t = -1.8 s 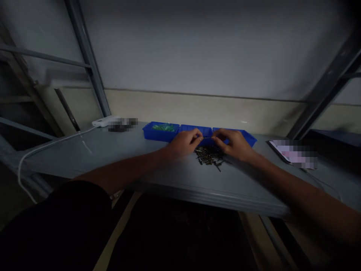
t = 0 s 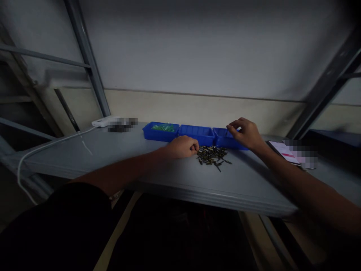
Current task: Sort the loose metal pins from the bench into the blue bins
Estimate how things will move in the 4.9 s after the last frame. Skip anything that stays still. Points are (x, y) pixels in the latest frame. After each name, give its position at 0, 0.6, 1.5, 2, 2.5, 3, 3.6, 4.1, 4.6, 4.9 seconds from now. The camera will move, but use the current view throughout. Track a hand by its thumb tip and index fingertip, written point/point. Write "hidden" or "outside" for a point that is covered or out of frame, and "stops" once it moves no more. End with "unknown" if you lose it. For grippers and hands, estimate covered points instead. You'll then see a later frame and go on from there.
small metal pin: hidden hidden (204, 141) (206, 140) (206, 140) (206, 139) (206, 138) (227, 130) (227, 131) hidden
left hand: (194, 153)/(198, 151) (193, 152)/(196, 152) (197, 139)/(198, 141) (199, 141)/(200, 143) (201, 143)/(200, 143) (200, 140)/(202, 143) (201, 141)/(203, 143) (203, 147)/(203, 144) (203, 148)/(203, 145) (199, 147)/(201, 146)
right hand: (228, 126)/(227, 129) (228, 127)/(227, 130) (211, 145)/(209, 143) (214, 141)/(211, 141) (212, 139)/(211, 141) (213, 140)/(211, 139) (212, 138)/(210, 139) (228, 128)/(227, 129) stops

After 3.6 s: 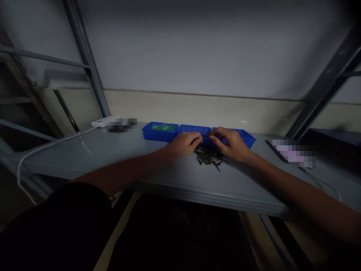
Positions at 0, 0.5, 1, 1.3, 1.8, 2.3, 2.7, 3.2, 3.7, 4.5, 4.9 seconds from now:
small metal pin: (206, 138) (227, 130) (227, 131) hidden hidden hidden hidden hidden hidden hidden hidden
small metal pin: hidden hidden hidden hidden hidden (198, 146) (204, 143) (206, 140) (207, 138) stops
left hand: (201, 140)/(203, 143) (202, 147)/(203, 144) (203, 148)/(203, 144) (199, 147)/(201, 146) (194, 153)/(196, 151) (192, 151)/(197, 147) (199, 144)/(202, 141) (202, 145)/(201, 139) (202, 140)/(203, 143) (201, 136)/(201, 138) (202, 138)/(201, 137)
right hand: (212, 138)/(210, 139) (228, 127)/(226, 129) (229, 129)/(227, 131) (229, 127)/(228, 128) (219, 134)/(219, 135) (213, 141)/(212, 142) (209, 145)/(206, 142) (212, 140)/(210, 141) (212, 138)/(211, 138) (212, 138)/(210, 139) (213, 136)/(213, 140)

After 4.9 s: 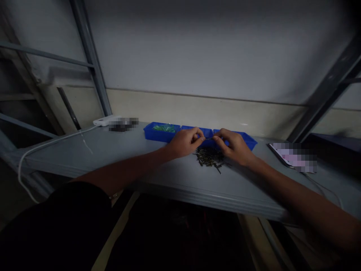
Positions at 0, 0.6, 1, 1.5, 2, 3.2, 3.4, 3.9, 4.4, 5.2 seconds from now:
small metal pin: (209, 139) (209, 139) (226, 133) (228, 135) hidden hidden hidden hidden hidden hidden
left hand: (204, 139)/(202, 139) (204, 140)/(203, 143) (202, 152)/(205, 151) (194, 156)/(195, 155) (193, 149)/(194, 152) (202, 146)/(201, 145) (201, 143)/(201, 144) (199, 142)/(201, 146) (203, 146)/(203, 143) (202, 141)/(200, 144)
right hand: (214, 138)/(214, 142) (215, 140)/(214, 140) (227, 131)/(226, 132) (231, 133)/(229, 135) (230, 129)/(230, 131) (213, 143)/(212, 145) (214, 144)/(210, 143) (215, 144)/(211, 142) (216, 144)/(212, 145) (213, 145)/(210, 147)

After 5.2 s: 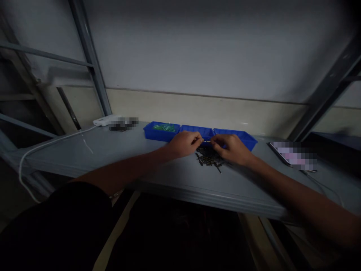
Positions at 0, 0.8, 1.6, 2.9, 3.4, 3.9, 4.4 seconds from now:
small metal pin: (206, 142) (207, 140) (217, 134) hidden hidden hidden hidden
small metal pin: hidden hidden hidden (200, 145) (206, 144) stops
right hand: (213, 144)/(210, 146) (212, 143)/(209, 143) (220, 133)/(219, 135) (212, 144)/(210, 143) (213, 145)/(210, 145) (212, 145)/(209, 143) (215, 144)/(211, 143)

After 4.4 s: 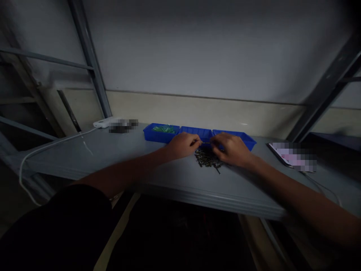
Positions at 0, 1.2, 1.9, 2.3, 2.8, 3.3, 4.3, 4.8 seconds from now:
small metal pin: (206, 143) (205, 139) (206, 140) (207, 140) (226, 133) hidden hidden hidden
left hand: (200, 143)/(200, 145) (202, 142)/(203, 139) (202, 142)/(202, 141) (202, 141)/(201, 142) (196, 157)/(198, 158) (197, 152)/(198, 151) (200, 145)/(203, 142) (203, 142)/(204, 138)
right hand: (214, 145)/(210, 144) (211, 142)/(209, 145) (213, 141)/(210, 142) (213, 141)/(210, 141) (229, 132)/(228, 133) (230, 130)/(228, 132) (210, 146)/(209, 145) (212, 145)/(210, 145)

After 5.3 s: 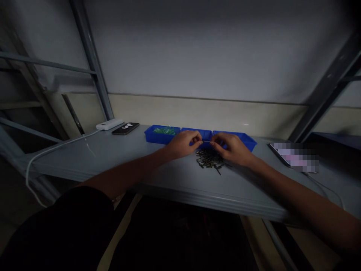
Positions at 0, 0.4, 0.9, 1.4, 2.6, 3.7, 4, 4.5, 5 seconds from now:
small metal pin: (206, 142) (207, 141) (207, 141) (207, 140) (226, 135) hidden hidden hidden hidden
left hand: (202, 143)/(201, 142) (203, 143)/(203, 141) (203, 143)/(202, 143) (203, 143)/(203, 143) (197, 158)/(197, 159) (203, 149)/(203, 145) (202, 147)/(202, 147) (203, 148)/(202, 145) (204, 149)/(204, 145)
right hand: (212, 144)/(211, 145) (213, 142)/(212, 146) (212, 142)/(211, 143) (212, 141)/(212, 144) (228, 133)/(227, 134) (211, 145)/(210, 148) (211, 146)/(209, 147) (212, 144)/(210, 146) (212, 143)/(210, 145)

